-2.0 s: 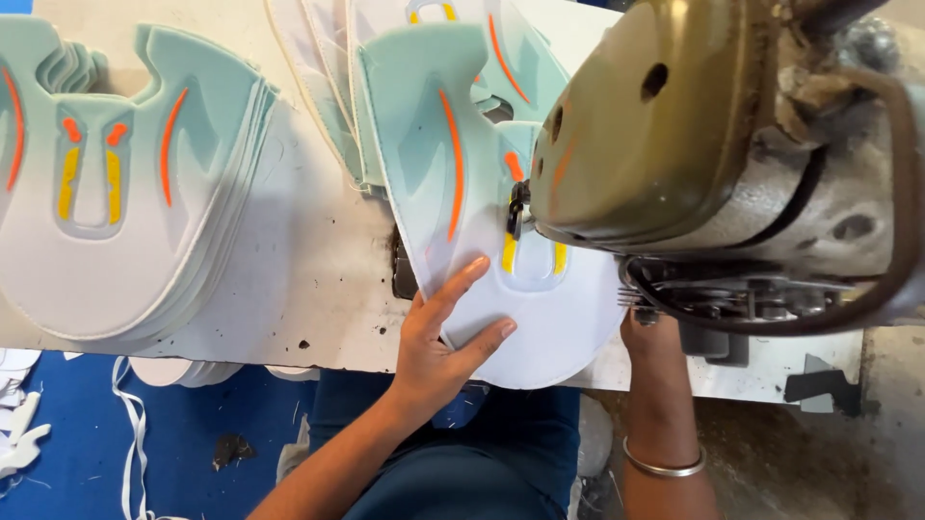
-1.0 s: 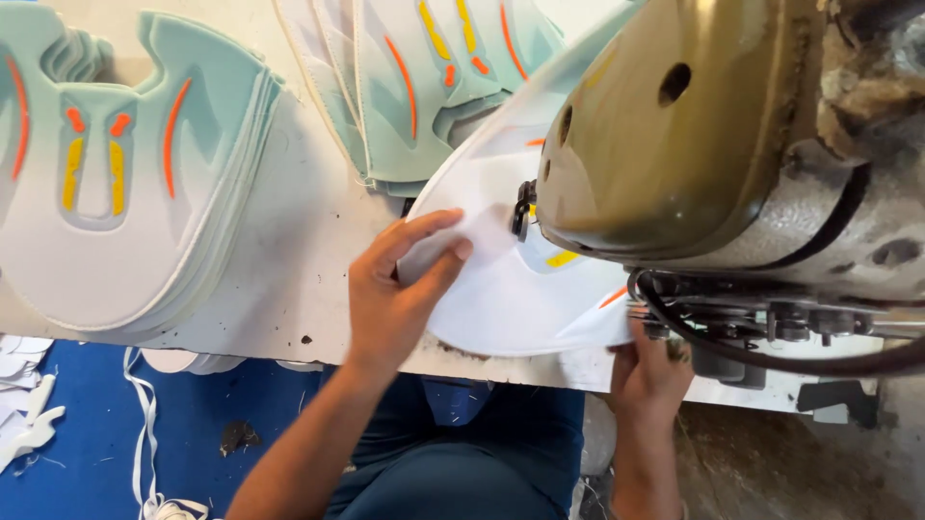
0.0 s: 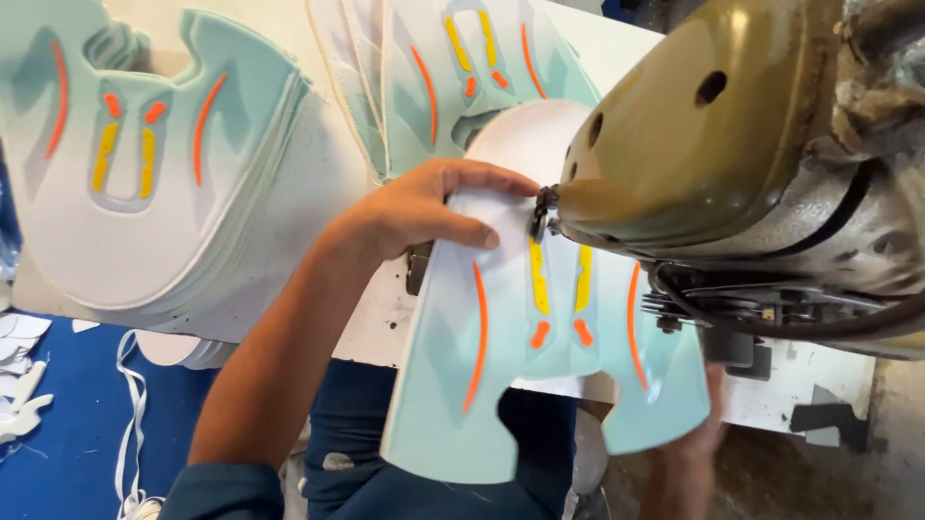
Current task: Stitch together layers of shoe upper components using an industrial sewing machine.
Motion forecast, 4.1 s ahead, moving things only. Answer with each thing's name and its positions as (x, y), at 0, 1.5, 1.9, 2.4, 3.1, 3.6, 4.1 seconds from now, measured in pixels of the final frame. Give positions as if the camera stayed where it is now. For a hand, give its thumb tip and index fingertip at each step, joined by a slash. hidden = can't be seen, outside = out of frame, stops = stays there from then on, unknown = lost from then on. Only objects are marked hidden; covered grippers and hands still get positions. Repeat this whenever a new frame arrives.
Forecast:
mint and white shoe upper: (561, 274) (582, 106) stops
mint and white shoe upper: (126, 160) (126, 160) (119, 127) (19, 278) outside (550, 337) (543, 291)
small thread snips: hidden (682, 369) (573, 370) (584, 402) (570, 502) (669, 418) (668, 369)
left hand: (489, 245)/(529, 191) (337, 103)/(299, 54) (107, 112)/(5, 81) outside outside/(344, 468) (485, 325)/(469, 248) (481, 267)/(461, 193)
right hand: (687, 364)/(656, 350) (676, 356)/(647, 346) (556, 358)/(548, 352) (560, 380)/(562, 392) outside/(549, 432) (626, 383)/(648, 342) (616, 336)/(635, 298)

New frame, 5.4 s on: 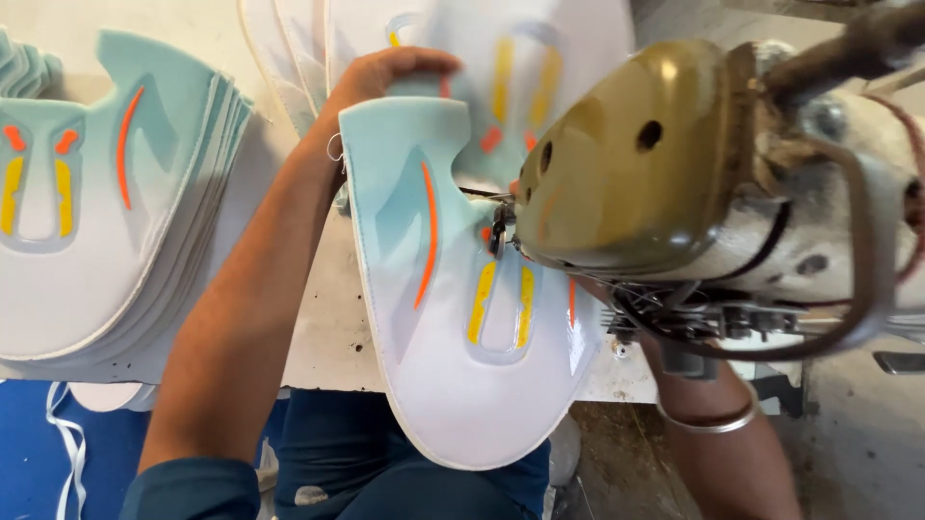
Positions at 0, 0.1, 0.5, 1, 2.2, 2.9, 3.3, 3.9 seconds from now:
mint and white shoe upper: (523, 84) (442, 47) (409, 44) stops
mint and white shoe upper: (503, 305) (503, 305) (506, 305) (505, 290) (511, 278) (527, 295) (508, 306) (501, 282)
small thread snips: (488, 194) (514, 226) (618, 361) hidden (618, 392) (667, 387) (696, 383) (626, 414)
left hand: (434, 104)/(444, 63) (401, 115)/(387, 64) (449, 380)/(424, 330) (480, 389)/(453, 327) (436, 309)/(426, 279) (454, 301)/(452, 231) (447, 307)/(448, 228) (445, 279)/(452, 209)
right hand: (623, 215)/(606, 191) (629, 252)/(625, 235) (572, 333)/(575, 322) (579, 319)/(578, 301) (577, 357)/(595, 344) (549, 396)/(548, 381) (688, 383)/(656, 372) (587, 407)/(588, 374)

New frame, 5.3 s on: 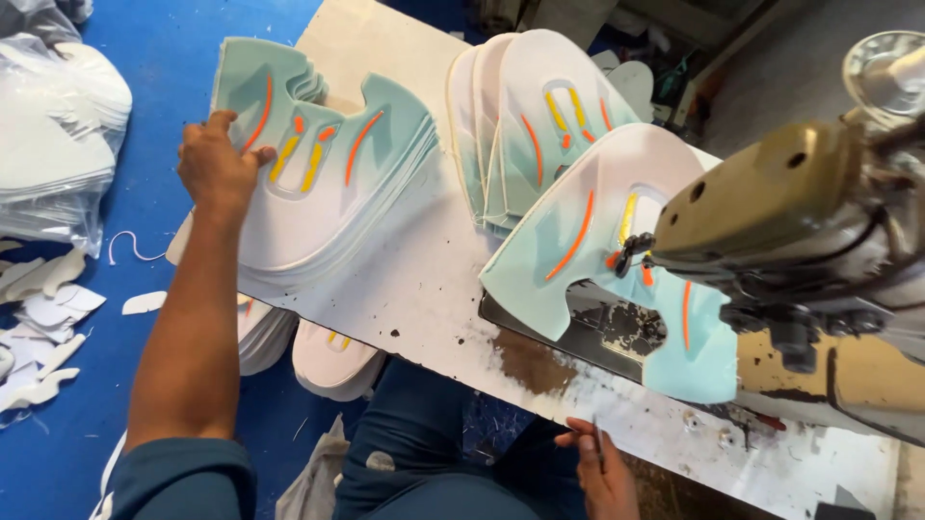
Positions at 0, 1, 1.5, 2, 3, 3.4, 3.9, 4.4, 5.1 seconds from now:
mint and white shoe upper: (643, 220) (643, 220) (643, 220) (643, 220) (643, 220) (643, 220) (715, 176) (599, 128) (622, 129)
mint and white shoe upper: (299, 163) (304, 164) (300, 292) (606, 432) (607, 333) (619, 336) (619, 336) (619, 336) (609, 330)
small thread snips: (598, 445) (561, 460) (562, 476) outside (696, 421) (733, 420) (623, 248) hidden hidden
left hand: (275, 151)/(232, 113) (290, 177)/(235, 130) (264, 268)/(281, 219) (565, 406)/(571, 343) (583, 290)/(580, 237) (527, 185)/(525, 167) (636, 166)/(655, 152) (558, 173)/(546, 134) (584, 403)/(577, 352)
right hand: (592, 434)/(577, 421) (550, 448)/(546, 438) (542, 458)/(539, 465) (643, 488)/(673, 453) (646, 385)/(658, 363) (771, 398)/(741, 388) (777, 353)/(768, 348) (707, 350)/(718, 338) (671, 371)/(673, 363)

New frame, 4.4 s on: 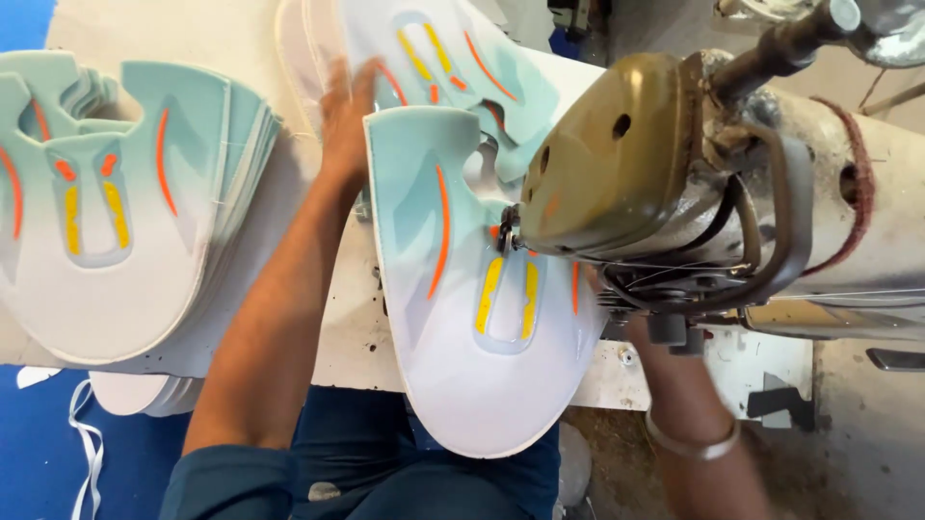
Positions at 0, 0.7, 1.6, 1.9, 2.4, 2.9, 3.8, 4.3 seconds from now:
mint and white shoe upper: (425, 52) (405, 60) stops
mint and white shoe upper: (509, 299) (501, 294) (503, 223) (518, 267) (523, 276) (546, 295) (524, 273) (513, 190)
small thread snips: hidden hidden hidden (636, 364) (629, 372) (623, 377) (643, 410) (651, 374)
left hand: (411, 116)/(383, 69) (480, 389)/(458, 338) (484, 319)/(466, 253) (433, 289)/(440, 243) (503, 345)/(470, 287) (468, 305)/(476, 228) (462, 267)/(467, 208) (459, 211)/(454, 159)
right hand: (618, 277)/(626, 263) (579, 316)/(582, 304) (611, 321)/(622, 307) (595, 337)/(609, 318) (529, 383)/(536, 367) (594, 378)/(590, 377) (600, 391)/(597, 367) (617, 363)/(600, 345)

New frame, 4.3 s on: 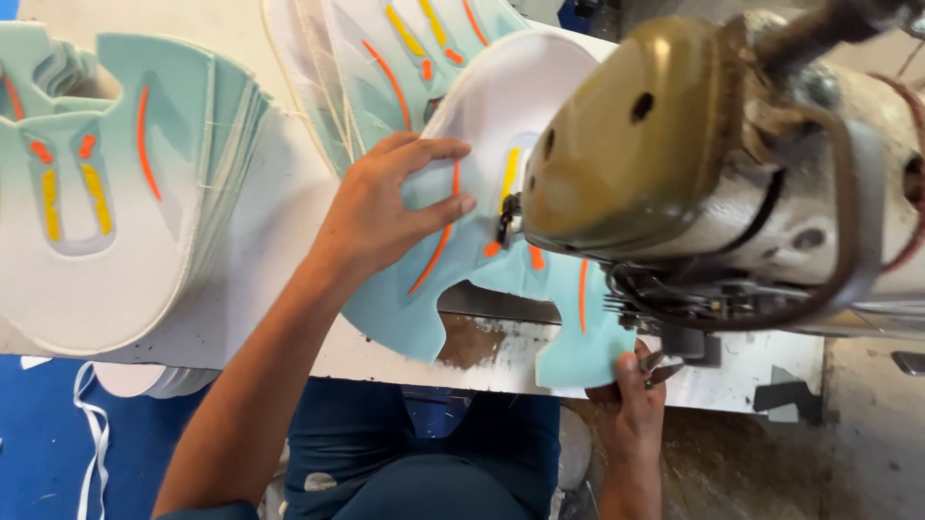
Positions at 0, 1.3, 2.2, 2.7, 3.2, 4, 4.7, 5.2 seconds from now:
mint and white shoe upper: (522, 181) (516, 139) (516, 139) (516, 139) (518, 54) (424, 49) stops
mint and white shoe upper: (74, 202) (402, 514) (501, 310) (518, 285) (518, 285) (515, 267) (508, 201) (523, 255)
small thread snips: (658, 368) hidden (619, 401) (551, 267) (502, 171) (730, 327) (674, 347) (638, 360)
left hand: (465, 202)/(461, 147) outside/(286, 499) (450, 288)/(429, 219) (354, 130)/(357, 105) (437, 77)/(448, 30) (490, 373)/(469, 317) (508, 317)/(485, 248) (433, 278)/(435, 240)
right hand: (623, 357)/(605, 339) (532, 487)/(541, 426) (576, 373)/(595, 331) (704, 321)/(682, 322) (646, 211)/(654, 184) (681, 298)/(686, 296) (613, 277)/(621, 255) (598, 329)/(603, 315)

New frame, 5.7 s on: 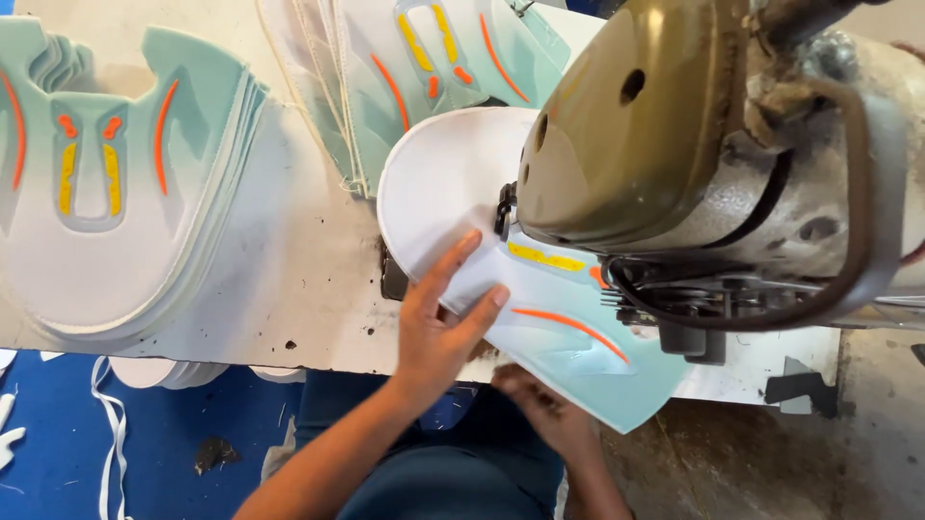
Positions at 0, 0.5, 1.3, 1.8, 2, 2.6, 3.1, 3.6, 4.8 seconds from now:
mint and white shoe upper: (543, 243) (545, 266) (518, 242) (530, 167) (533, 139) (542, 120) (542, 120) (542, 120) (534, 86)
mint and white shoe upper: (90, 179) (90, 179) (90, 179) (90, 179) (90, 179) (121, 149) (172, 515) (516, 350) (516, 279)
small thread snips: (676, 364) (711, 382) (656, 381) (675, 366) (680, 361) (580, 369) (558, 452) (637, 452) hidden
left hand: (497, 291)/(475, 235) (455, 248)/(488, 181) (447, 251)/(453, 182) (465, 195)/(467, 124) (454, 170)/(422, 81) (75, 151)/outside outside/(0, 481) (459, 368)/(447, 291) (446, 62)/(475, 53)
right hand: (511, 380)/(510, 363) (758, 381)/(706, 360) (608, 367)/(613, 345) (627, 342)/(630, 316) (638, 341)/(640, 318) (553, 358)/(547, 355) (529, 451)/(518, 421) (593, 413)/(614, 366) (628, 258)/(651, 227)

